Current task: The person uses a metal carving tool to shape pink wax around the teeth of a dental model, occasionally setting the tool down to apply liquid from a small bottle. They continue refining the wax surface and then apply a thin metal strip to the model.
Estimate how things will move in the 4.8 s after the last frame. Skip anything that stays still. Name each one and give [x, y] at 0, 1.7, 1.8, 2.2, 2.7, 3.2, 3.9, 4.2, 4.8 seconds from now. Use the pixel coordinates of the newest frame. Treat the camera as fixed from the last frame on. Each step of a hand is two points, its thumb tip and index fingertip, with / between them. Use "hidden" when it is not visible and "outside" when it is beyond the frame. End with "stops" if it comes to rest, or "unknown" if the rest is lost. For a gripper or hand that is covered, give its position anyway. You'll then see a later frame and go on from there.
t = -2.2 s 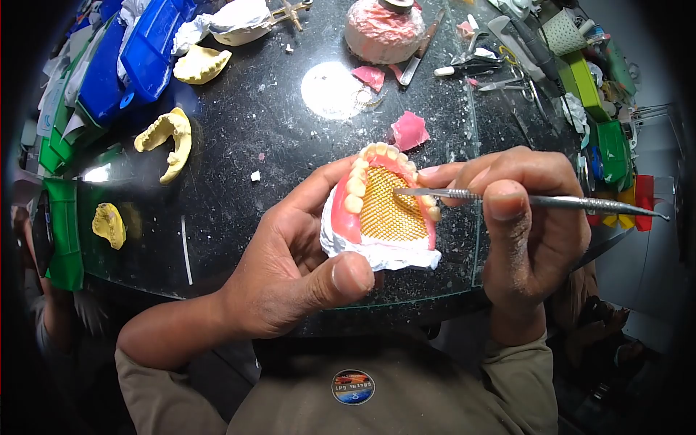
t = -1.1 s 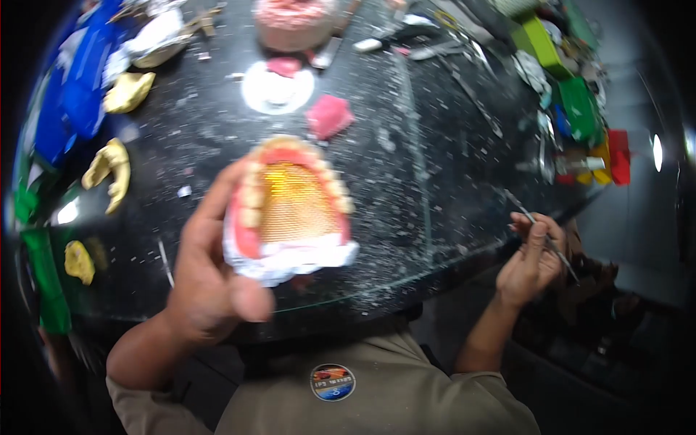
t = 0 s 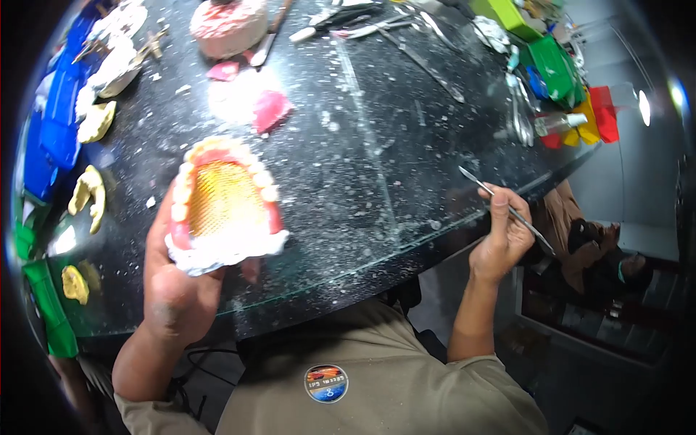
wax denture with gold mesh on plaster model: [225, 207] [198, 198] [197, 198] [197, 199] [198, 201] [185, 197] [185, 185] [193, 180] [195, 183]
metal wax carving tool: [509, 210] [314, 128] [312, 129] [314, 129] [312, 128] [344, 105] [531, 157] [515, 208] [512, 208]
left hand: [177, 264]/[212, 159] [122, 255]/[223, 157] [119, 259]/[224, 158] [121, 259]/[221, 159] [120, 262]/[224, 160] [97, 259]/[212, 157] [85, 244]/[190, 152] [106, 227]/[184, 147] [97, 216]/[191, 142]
right hand: [500, 195]/[499, 189] [272, 134]/[283, 133] [270, 138]/[281, 131] [273, 137]/[283, 131] [275, 136]/[281, 130] [334, 102]/[319, 87] [537, 157]/[528, 140] [504, 194]/[508, 190] [500, 195]/[501, 191]

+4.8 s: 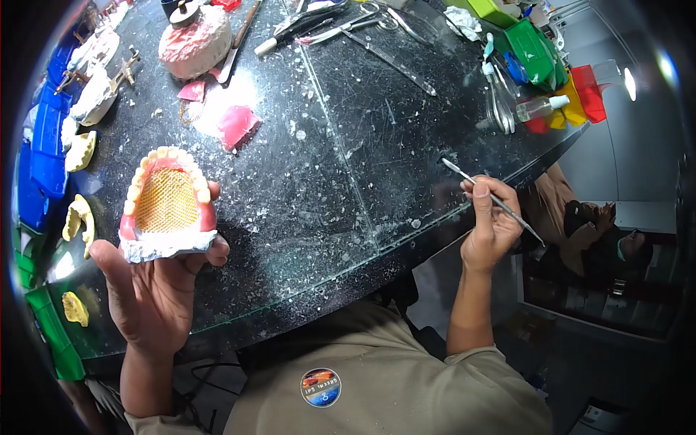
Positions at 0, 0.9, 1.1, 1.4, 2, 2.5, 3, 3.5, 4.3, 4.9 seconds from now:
wax denture with gold mesh on plaster model: [169, 206] [169, 217] [156, 217] [165, 216] [166, 217] [165, 217] [164, 218] [162, 219] [166, 221] [156, 223]
metal wax carving tool: [495, 199] [345, 146] [202, 127] [228, 142] [230, 146] [228, 148] [224, 148] [263, 115] [265, 125] [261, 128]
left hand: [84, 243]/[164, 166] [106, 237]/[177, 166] [98, 240]/[171, 166] [102, 242]/[179, 169] [103, 245]/[181, 170] [103, 245]/[179, 171] [101, 241]/[175, 171] [109, 252]/[172, 171] [108, 238]/[175, 173] [98, 237]/[172, 164]
right hand: [481, 187]/[482, 182] [350, 143]/[325, 118] [159, 147]/[194, 130] [194, 161]/[215, 148] [197, 165]/[216, 151] [192, 169]/[216, 153] [193, 161]/[216, 148] [261, 97]/[262, 99] [262, 111]/[263, 108] unknown

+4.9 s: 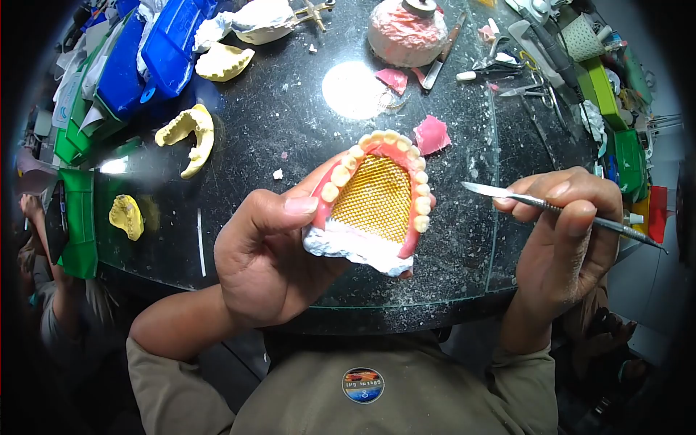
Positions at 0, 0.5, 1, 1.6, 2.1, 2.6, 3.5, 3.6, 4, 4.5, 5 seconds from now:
wax denture with gold mesh on plaster model: [372, 202] [376, 202] [368, 198] [368, 196] [375, 190] [376, 189] [381, 188] [382, 188] [382, 189] [391, 202] [391, 197]
left hand: [297, 183]/[388, 147] [311, 200]/[376, 147] [299, 173]/[393, 149] [301, 169]/[389, 147] [311, 176]/[384, 146] [316, 174]/[387, 149] [323, 168]/[389, 147] [324, 170]/[391, 145] [328, 173]/[393, 150] [344, 223]/[396, 150] [346, 209]/[394, 154]

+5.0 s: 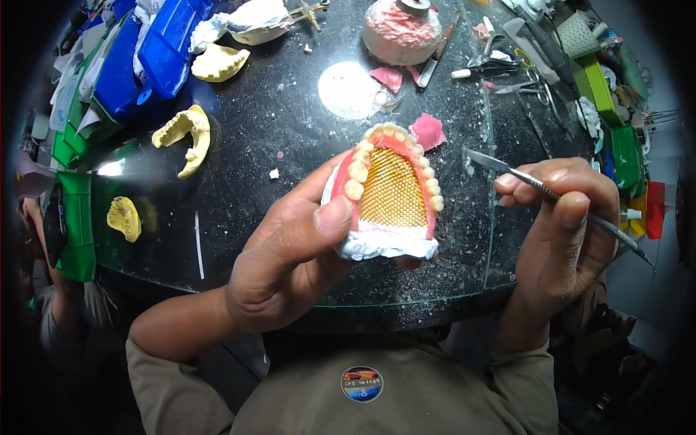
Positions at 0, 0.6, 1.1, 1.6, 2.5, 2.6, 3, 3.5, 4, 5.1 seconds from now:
wax denture with gold mesh on plaster model: [387, 194] [393, 195] [375, 192] [378, 194] [401, 203] [403, 205] [400, 204] [400, 204] [390, 197] [380, 204]
metal wax carving tool: [564, 201] [588, 251] [563, 285] [562, 282] [549, 234] [549, 207] [534, 207] [533, 209] [505, 169] [470, 153]
small white dropper bottle: hidden hidden [611, 180] [611, 180] hidden hidden hidden hidden hidden [596, 164]
left hand: [342, 204]/[389, 151] [341, 177]/[388, 148] [318, 173]/[375, 147] [322, 174]/[379, 146] [330, 178]/[395, 154] [344, 182]/[402, 160] [349, 191]/[397, 159] [350, 195]/[401, 161] [309, 170]/[386, 157] [300, 176]/[377, 165]
right hand: [585, 210]/[553, 171] [586, 253]/[588, 237] [558, 271]/[566, 268] [559, 267]/[564, 266] [552, 240]/[546, 209] [533, 197]/[518, 190] [522, 185]/[503, 191] [516, 191]/[501, 193] [506, 150]/[501, 128] [590, 174]/[595, 142]

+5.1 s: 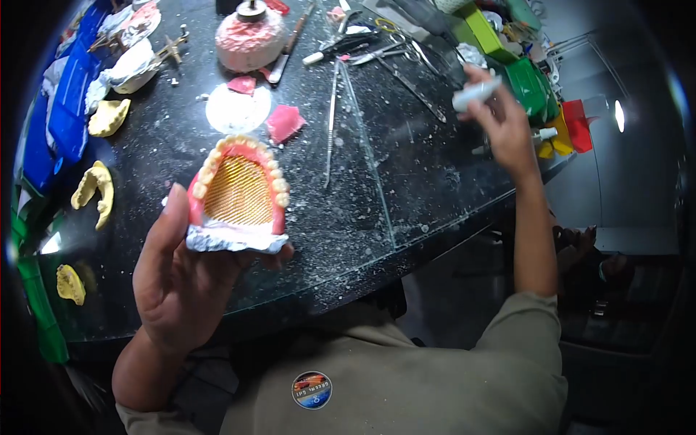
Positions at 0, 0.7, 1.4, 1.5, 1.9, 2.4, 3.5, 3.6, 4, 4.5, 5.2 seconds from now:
wax denture with gold mesh on plaster model: [238, 196] [226, 179] [223, 180] [226, 180] [231, 184] [206, 175] [241, 201] [242, 200] [243, 202] [246, 206] [254, 198]
metal wax carving tool: [332, 123] [332, 123] [332, 123] [332, 123] [332, 123] [332, 123] [537, 200] [524, 205] [499, 200] [502, 198] [380, 124]
small white dropper bottle: [476, 94] [473, 171] [477, 167] [494, 157] outside outside hidden hidden hidden hidden hidden
left hand: [165, 192]/[231, 164] [167, 177]/[225, 144] [165, 180]/[222, 144] [165, 181]/[225, 144] [158, 184]/[236, 150] [135, 180]/[214, 138] [168, 192]/[241, 163] [171, 192]/[241, 165] [180, 192]/[240, 164] [178, 204]/[236, 176] [191, 191]/[254, 161]
right hand: [471, 104]/[468, 73] [489, 183]/[472, 161] [493, 178]/[478, 158] [498, 168]/[496, 145] outside outside [533, 196]/[525, 179] [522, 199]/[514, 187] [493, 191]/[488, 187] [500, 189]/[492, 185] [375, 119]/[345, 124]

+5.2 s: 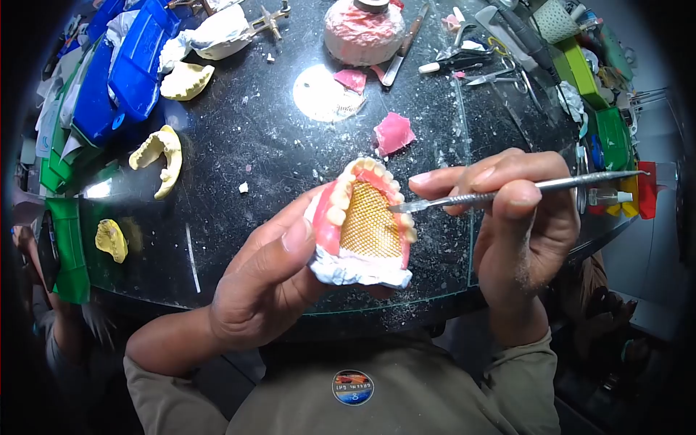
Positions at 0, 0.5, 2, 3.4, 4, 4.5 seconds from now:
wax denture with gold mesh on plaster model: [364, 225] [362, 226] hidden [358, 225] [350, 222] [328, 229]
metal wax carving tool: [522, 189] [508, 189] [511, 193] [520, 255] [550, 181] [508, 205]
right hand: [536, 200]/[488, 178] [513, 195]/[474, 178] [499, 203]/[473, 180] [456, 278]/[448, 216] [583, 195]/[534, 155] [459, 207]/[457, 178]

